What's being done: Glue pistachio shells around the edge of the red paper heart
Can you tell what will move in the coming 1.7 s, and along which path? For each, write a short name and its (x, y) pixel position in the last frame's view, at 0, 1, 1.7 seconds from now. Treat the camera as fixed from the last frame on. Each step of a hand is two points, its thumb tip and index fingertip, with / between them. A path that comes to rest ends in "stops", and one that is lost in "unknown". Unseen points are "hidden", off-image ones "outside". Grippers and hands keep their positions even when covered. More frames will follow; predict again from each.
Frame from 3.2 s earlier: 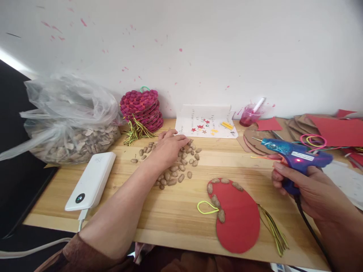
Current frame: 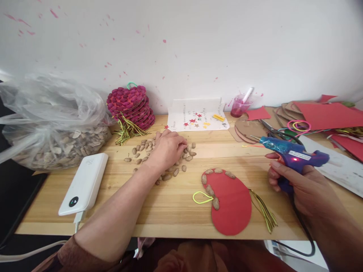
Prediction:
left hand: (184, 145)/(185, 146) (181, 144)/(185, 146) (164, 124)/(162, 133)

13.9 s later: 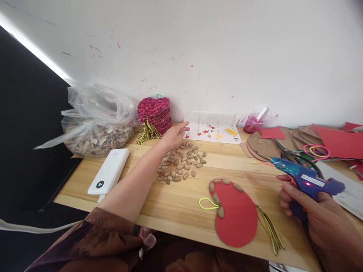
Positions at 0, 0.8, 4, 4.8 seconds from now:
left hand: (184, 132)/(188, 123) (183, 138)/(194, 129) (160, 147)/(160, 154) (145, 152)/(145, 151)
right hand: (283, 183)/(284, 183) (279, 183)/(279, 179) (275, 181)/(279, 181) (279, 181)/(278, 179)

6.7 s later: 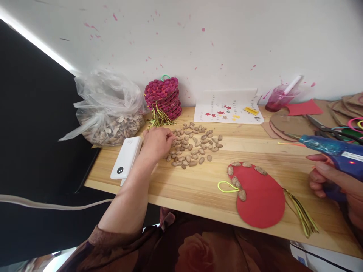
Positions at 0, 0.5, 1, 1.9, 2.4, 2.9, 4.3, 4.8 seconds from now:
blue hot glue gun: (346, 157) (345, 158) (348, 158) (349, 159) (347, 157) (355, 160) (354, 163) (353, 165)
tan pistachio shell: hidden hidden hidden hidden hidden hidden (279, 182) (262, 179)
left hand: (172, 137)/(173, 140) (175, 137)/(177, 137) (175, 137)/(172, 141) (176, 139)/(181, 138) (174, 137)/(177, 138) (176, 137)/(175, 138) (278, 179)/(275, 182) (260, 173)/(260, 178)
right hand: (305, 159)/(312, 161) (305, 164)/(312, 161) (307, 162)/(314, 163) (306, 165)/(315, 165) (305, 163)/(314, 164) (317, 162)/(315, 159) (323, 166)/(313, 163) (322, 168)/(315, 165)

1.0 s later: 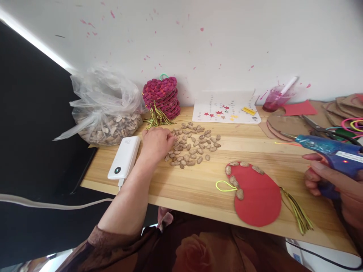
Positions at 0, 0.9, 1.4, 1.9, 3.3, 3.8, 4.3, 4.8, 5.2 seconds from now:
blue hot glue gun: (342, 157) (343, 158) (341, 157) (348, 159) (347, 162) (346, 164) (342, 163) stops
tan pistachio shell: hidden hidden hidden hidden (275, 181) (260, 178) (241, 152) (222, 172) (276, 180)
left hand: (173, 137)/(170, 141) (174, 139)/(179, 138) (172, 136)/(176, 138) (174, 136)/(173, 138) (274, 178)/(271, 181) (257, 172)/(258, 177) (248, 155)/(237, 151) (228, 150)/(226, 150) (276, 177)/(273, 179)
right hand: (303, 162)/(309, 162) (301, 164)/(310, 164) (301, 162)/(310, 163) (312, 161)/(310, 159) (318, 165)/(308, 163) (317, 167)/(310, 164) (310, 166)/(304, 164) (310, 166)/(304, 164) (313, 166)/(306, 164)

